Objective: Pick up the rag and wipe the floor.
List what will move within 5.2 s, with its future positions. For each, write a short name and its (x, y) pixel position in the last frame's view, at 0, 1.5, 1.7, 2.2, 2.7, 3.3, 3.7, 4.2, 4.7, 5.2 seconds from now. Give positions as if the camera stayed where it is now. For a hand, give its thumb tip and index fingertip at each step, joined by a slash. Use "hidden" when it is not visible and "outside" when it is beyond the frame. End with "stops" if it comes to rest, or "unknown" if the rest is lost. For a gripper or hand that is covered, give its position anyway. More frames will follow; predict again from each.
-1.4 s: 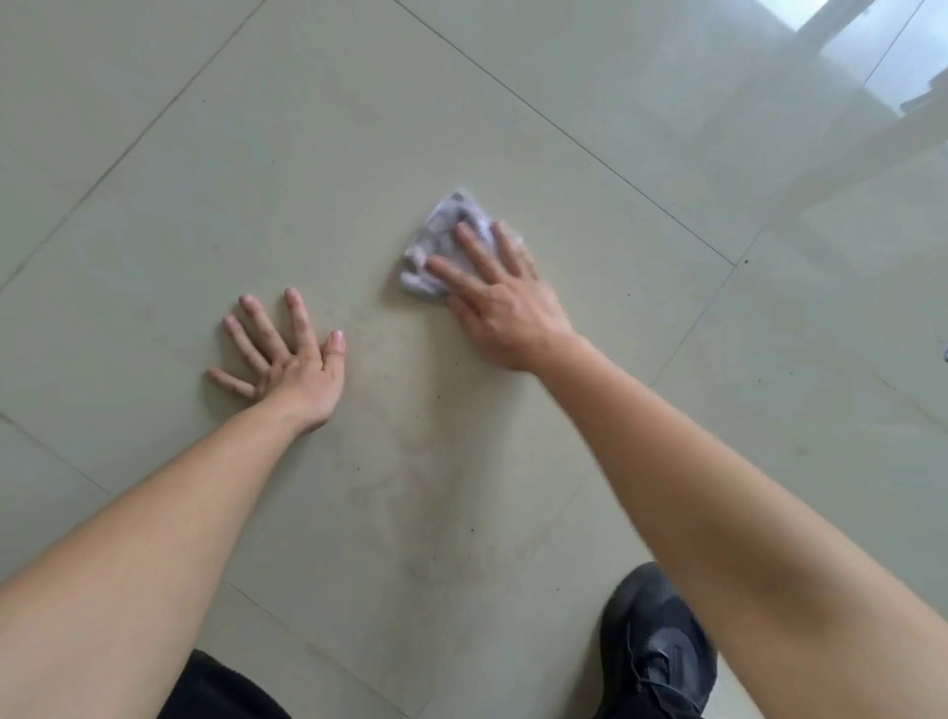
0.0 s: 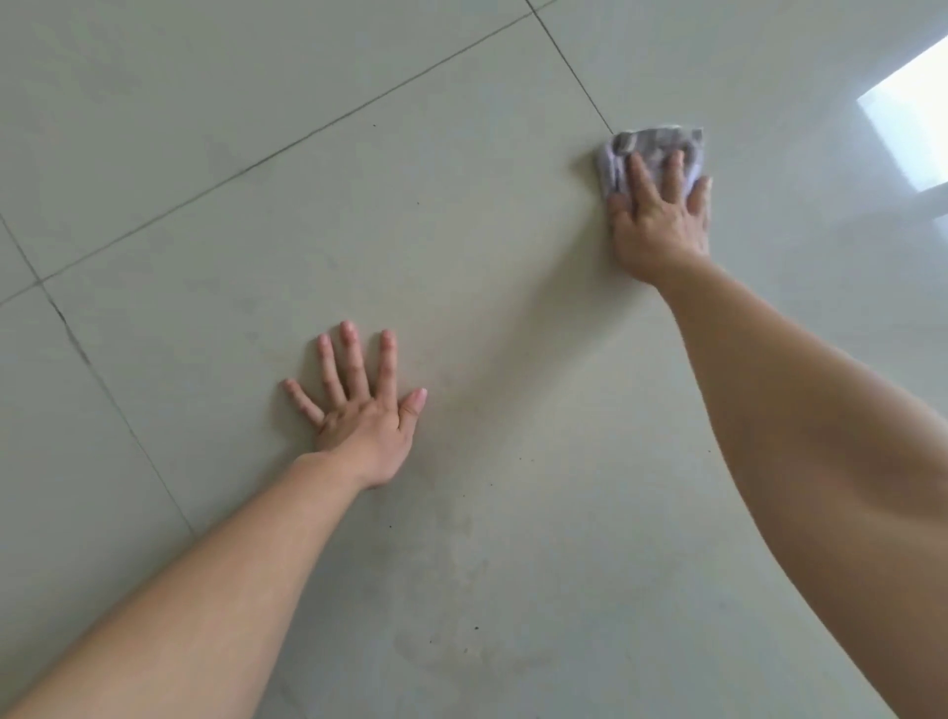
light gray rag: (653, 170) (552, 345) (576, 210) (357, 156) (432, 77) (704, 234) (681, 423) (859, 286) (860, 383) (817, 333)
left hand: (418, 387)/(382, 331) (438, 295)/(413, 235) (414, 279)/(370, 230) (409, 282)/(356, 243) (410, 285)/(357, 242) (412, 281)/(359, 240) (503, 356)/(498, 299) (724, 450)/(709, 404) (771, 365)/(727, 320) (705, 350)/(691, 298)
right hand: (614, 192)/(631, 157) (539, 400)/(546, 340) (557, 257)/(569, 200) (363, 197)/(340, 157) (426, 123)/(411, 79) (671, 267)/(684, 223) (655, 464)/(658, 410) (859, 332)/(847, 274) (886, 439)/(850, 396) (827, 394)/(799, 349)

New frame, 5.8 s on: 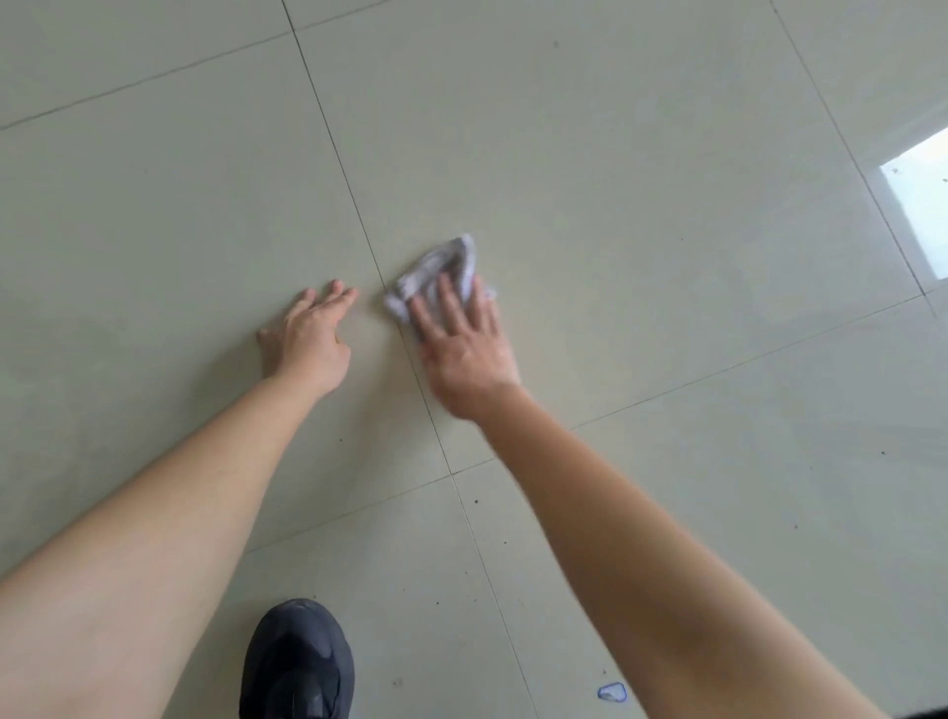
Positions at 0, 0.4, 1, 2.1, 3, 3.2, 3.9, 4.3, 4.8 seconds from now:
light gray rag: (438, 286) (610, 203) (563, 159) (356, 115) outside outside (694, 47) (508, 43) (511, 21)
left hand: (322, 333)/(349, 282) (305, 329)/(321, 273) (297, 330)/(320, 268) (318, 188)/(292, 163) (319, 184)/(286, 157) (315, 177)/(281, 149) (464, 142)/(437, 107) stops
right hand: (429, 336)/(421, 285) (577, 229)/(601, 194) (542, 177)/(552, 149) (363, 160)/(347, 125) (444, 5)/outside (491, 1)/outside (667, 79)/(680, 42) (523, 71)/(497, 38) (504, 54)/(486, 18)

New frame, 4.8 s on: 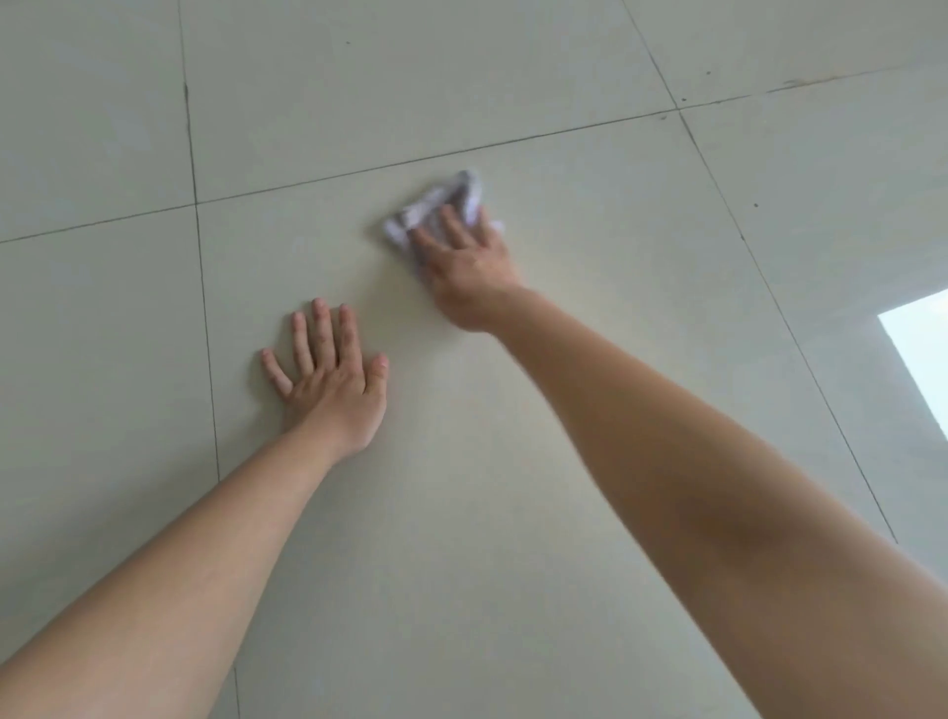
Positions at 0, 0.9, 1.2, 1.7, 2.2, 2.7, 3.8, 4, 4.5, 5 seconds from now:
light gray rag: (440, 222) (517, 182) (687, 114) (676, 158) (654, 350) (746, 285) (820, 412) (766, 503) (793, 539) (831, 597)
left hand: (375, 352)/(339, 306) (545, 284)/(499, 237) (547, 289)/(500, 238) (546, 290)/(501, 241) (529, 354)/(512, 305) (561, 410)/(524, 347) (587, 487)/(574, 426) (587, 488)/(574, 427) (578, 502)/(571, 441) (576, 505)/(568, 444)
right hand: (428, 257)/(413, 215) (521, 215)/(506, 179) (662, 128)/(679, 109) (661, 185)/(661, 152) (653, 405)/(635, 355) (719, 319)/(726, 283) (800, 450)/(808, 399) (747, 573)/(745, 504) (777, 609)/(775, 541) (793, 653)/(802, 577)

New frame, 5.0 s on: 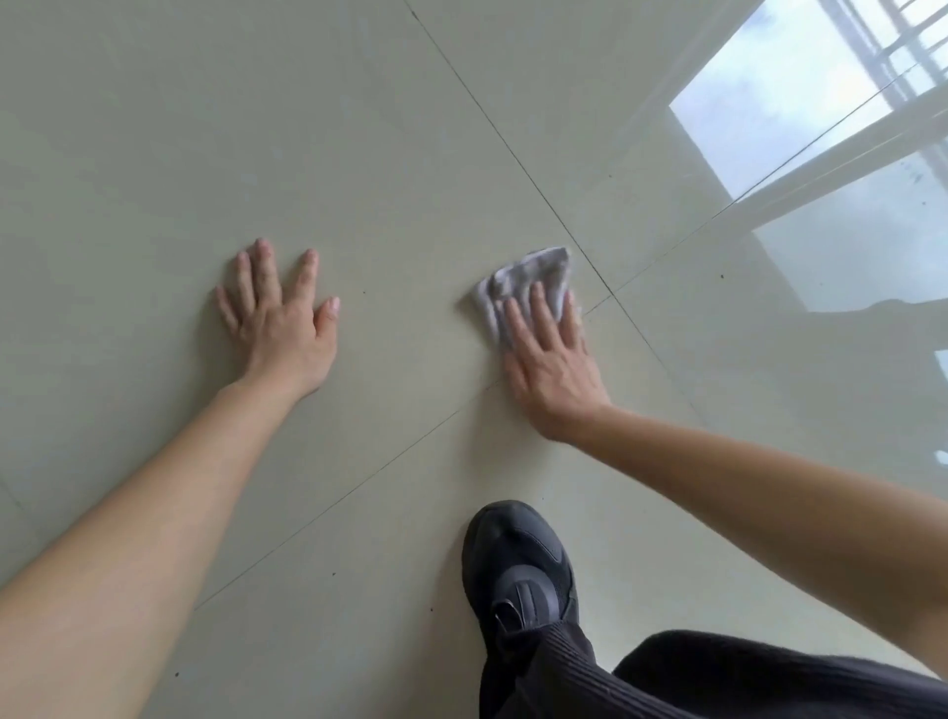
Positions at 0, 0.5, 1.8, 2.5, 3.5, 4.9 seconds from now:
light gray rag: (526, 295) (394, 174) (373, 243) (201, 77) hidden hidden
left hand: (326, 303)/(304, 254) (129, 376)/(85, 346) (106, 372)/(52, 336) (97, 341)/(58, 304) unknown
right hand: (507, 343)/(511, 292) (399, 221)/(389, 176) (404, 280)/(368, 250) (212, 111)/(204, 71) unknown

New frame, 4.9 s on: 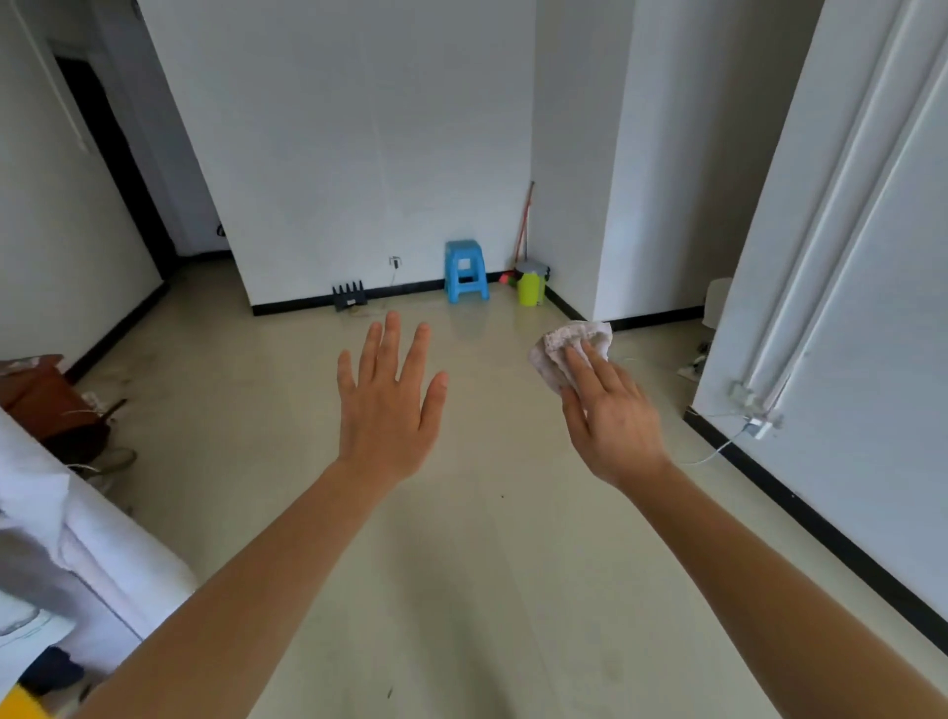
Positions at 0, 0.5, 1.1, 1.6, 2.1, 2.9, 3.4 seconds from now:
light gray rag: (570, 354) (468, 240) (449, 203) (449, 178) (447, 175) (466, 175) (469, 195)
left hand: (435, 374)/(417, 328) (403, 244)/(393, 224) (396, 202)/(391, 192) (410, 179)/(407, 172) (413, 179)/(412, 175) (439, 175)/(438, 173) (447, 201)/(447, 199)
right hand: (569, 391)/(569, 354) (467, 257)/(468, 240) (448, 213)/(451, 203) (446, 187)/(449, 179) (445, 182)/(448, 175) (464, 179)/(467, 175) (466, 195)/(469, 195)

